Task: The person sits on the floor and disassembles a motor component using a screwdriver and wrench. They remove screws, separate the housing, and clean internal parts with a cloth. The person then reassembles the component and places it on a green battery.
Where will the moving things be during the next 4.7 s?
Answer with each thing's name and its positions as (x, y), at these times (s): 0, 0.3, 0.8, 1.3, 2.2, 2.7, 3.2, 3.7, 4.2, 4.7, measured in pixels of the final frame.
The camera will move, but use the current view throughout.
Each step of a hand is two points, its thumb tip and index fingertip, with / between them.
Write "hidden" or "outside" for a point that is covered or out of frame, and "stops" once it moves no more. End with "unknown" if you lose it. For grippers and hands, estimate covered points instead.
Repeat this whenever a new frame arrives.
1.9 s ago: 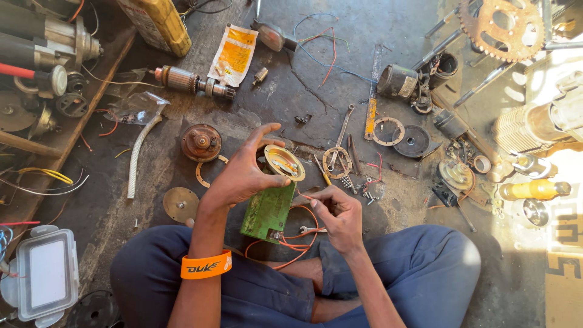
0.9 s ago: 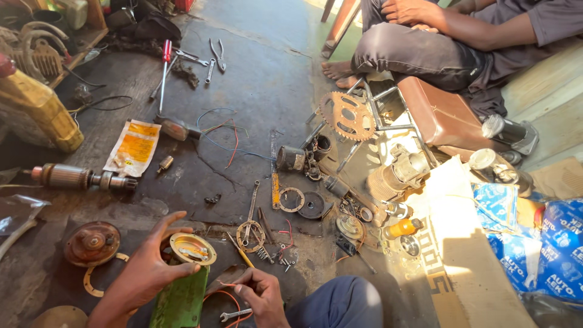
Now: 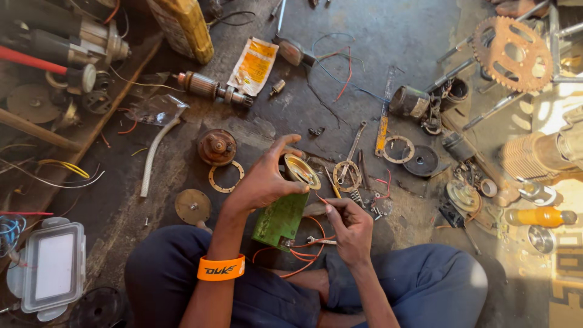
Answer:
brass round horn housing: (300, 171) (300, 171) (309, 171) (298, 161) (280, 188) (280, 194) stops
black round horn cover: (421, 160) (421, 160) (421, 160) (421, 160) (421, 160) (413, 165) (430, 173) (366, 163) (366, 203) (379, 219)
red battery lead wire: (321, 232) (322, 233) (319, 256) stops
left hand: (306, 190)/(298, 138) (306, 190)/(299, 138) (300, 192)/(310, 131) (267, 152)/(306, 139) (268, 174)/(266, 167) (268, 171)/(266, 169) (258, 166)/(253, 165) (337, 222)/(337, 211) (362, 204)/(350, 192) (379, 219)/(365, 201)
right hand: (329, 208)/(326, 203) (331, 210)/(327, 206) (335, 231)/(336, 230) (357, 228)/(362, 238) (421, 188)/(418, 186) (414, 171)/(434, 157) (441, 171)/(449, 178) (386, 163)/(385, 170) (384, 212)/(374, 198) (413, 180)/(401, 178)

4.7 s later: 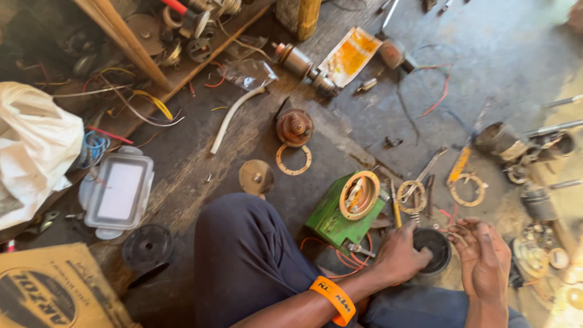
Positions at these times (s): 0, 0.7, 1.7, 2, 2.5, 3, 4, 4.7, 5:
black round horn cover: (431, 251) (429, 248) (418, 252) (416, 250) (414, 247) (435, 254) stops
metal diaphragm disc with center stud: (256, 178) (257, 180) (506, 306) (458, 256) (404, 202) (377, 158) (431, 214) (440, 235) (442, 238)
brown scrap of sandpaper: (381, 221) (381, 221) (381, 221) (381, 221) (380, 222) (380, 222) (442, 235) hidden hidden
left hand: (429, 250)/(417, 227) (439, 261)/(422, 231) (400, 256)/(386, 229) (445, 227)/(450, 222) (404, 171)/(434, 175) (351, 115)/(415, 123) (440, 189)/(455, 195) (469, 253)/(461, 236) (472, 247)/(479, 249)
right hand: (482, 223)/(466, 216) (268, 167)/(269, 163) outside (466, 289)/(471, 284) (390, 254)/(421, 233) (383, 237)/(387, 220) (430, 237)/(438, 222) (431, 241)/(415, 249) (439, 254)/(422, 258)

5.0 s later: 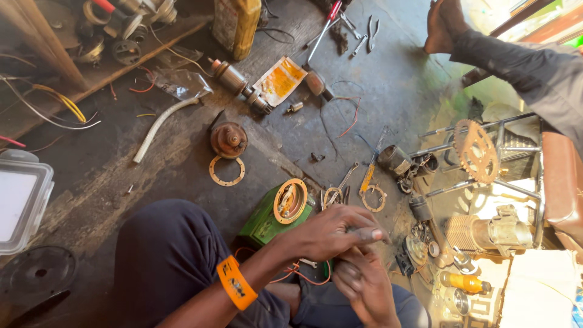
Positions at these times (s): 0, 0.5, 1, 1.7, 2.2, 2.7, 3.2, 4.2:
metal diaphragm disc with center stud: (357, 233) (358, 244) (359, 256) (347, 239) (351, 248) (355, 259) (360, 272) (365, 275)
brown scrap of sandpaper: hidden hidden hidden hidden hidden hidden (351, 321) (358, 289)
left hand: (378, 237)/(383, 241) (377, 241)/(388, 248) (377, 245)/(385, 259) (356, 248)/(355, 238) (353, 254)/(348, 249) (364, 265)/(356, 265) (380, 264)/(392, 272) (382, 254)/(399, 277)
right hand: (355, 251)/(342, 256) (356, 250)/(342, 257) (360, 256)/(349, 261) (330, 253)/(324, 261) (324, 261)/(317, 271) (342, 268)/(332, 274) (362, 319)/(346, 315) (373, 295)/(354, 284)

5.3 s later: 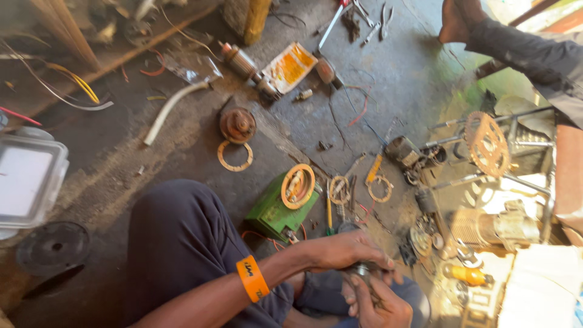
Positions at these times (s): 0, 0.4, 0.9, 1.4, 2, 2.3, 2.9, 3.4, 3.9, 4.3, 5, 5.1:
metal diaphragm disc with center stud: (362, 268) (365, 270) (372, 278) (383, 255) (398, 224) (407, 205) (393, 206) (376, 193) (373, 191) (375, 188) (392, 194) (399, 201)
brown scrap of sandpaper: (353, 278) (359, 295) (372, 291) (376, 272) (379, 251) (381, 241) (352, 249) (352, 229) (353, 210) (356, 217) (365, 221) (366, 222)
left hand: (388, 263)/(385, 280) (381, 254)/(396, 284) (395, 273)/(402, 288) (403, 296)/(411, 299) (395, 264)/(406, 265) (421, 222)/(428, 209) (417, 226)/(421, 224) (397, 207)/(399, 204) (397, 177)/(398, 183) (392, 162)/(403, 183) (416, 202)/(414, 194) (425, 213)/(426, 209)
right hand: (361, 282)/(356, 276) (359, 289)/(342, 285) (369, 282)/(346, 290) (411, 158)/(383, 159) (364, 281)/(347, 278) (376, 220)/(373, 212) (357, 236)/(352, 245) (342, 222)/(346, 214) (349, 214)/(345, 206) (367, 224)/(366, 213) (377, 218)/(365, 223) (385, 220)/(373, 222)

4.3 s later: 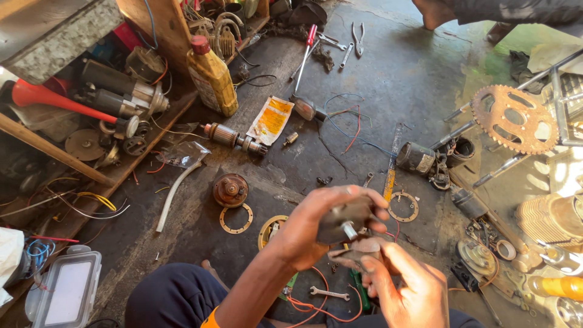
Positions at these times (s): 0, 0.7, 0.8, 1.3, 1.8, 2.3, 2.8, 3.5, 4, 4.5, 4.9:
metal diaphragm disc with center stud: (345, 221) (367, 223) (370, 231) (375, 242) (376, 248) (367, 228) (372, 246) (381, 231) (331, 194) (356, 217) (377, 237)
brown scrap of sandpaper: (356, 253) (366, 255) (367, 255) (374, 256) (408, 264) (463, 278) (375, 297) (370, 299) (367, 300) (412, 257) (412, 241)
left hand: (351, 189)/(380, 207) (395, 225)/(397, 215) (403, 238)/(410, 231) (396, 223)/(413, 236) (401, 232)/(418, 245) (373, 212)/(406, 217) (406, 263)/(415, 255) (402, 244)/(400, 228) (336, 165)/(365, 172) (413, 257)/(465, 298) (374, 218)/(397, 225)
right hand: (368, 259)/(368, 246) (385, 247)/(375, 256) (396, 247)/(383, 253) (391, 257)/(381, 250) (393, 266)/(388, 253) (472, 277)/(452, 305) (394, 269)/(381, 264) (372, 261)/(367, 262) (408, 270)/(392, 274) (421, 257)/(417, 265) (424, 248)/(418, 249)

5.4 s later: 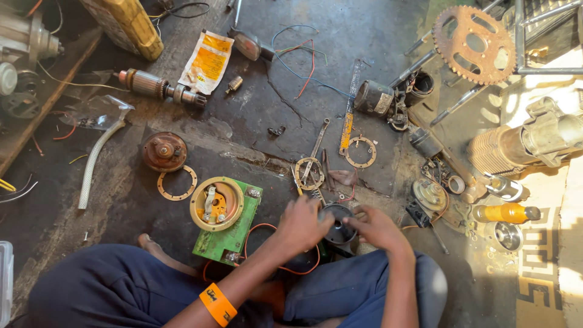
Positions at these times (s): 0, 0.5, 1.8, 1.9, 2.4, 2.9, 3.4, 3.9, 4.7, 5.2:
black round horn cover: (338, 224) (397, 243) (320, 315) (341, 323) (337, 280) (338, 326) (342, 325) (313, 230) stops
left hand: (332, 215)/(317, 210) (330, 211)/(316, 224) (340, 304)/(337, 302) (354, 325)/(354, 326) (352, 267)/(354, 265) (356, 325)/(356, 313) outside/(360, 310) (316, 229)/(318, 216) (316, 224)/(314, 212) (317, 223)/(314, 212)
right hand: (348, 222)/(354, 217) (426, 247)/(424, 219) (362, 210)/(358, 206) (357, 213)/(351, 210) (359, 219)/(359, 221) (347, 214)/(348, 210) (360, 202)/(357, 196) (339, 211)/(337, 210) (339, 215)/(338, 217) (336, 213)/(331, 217)

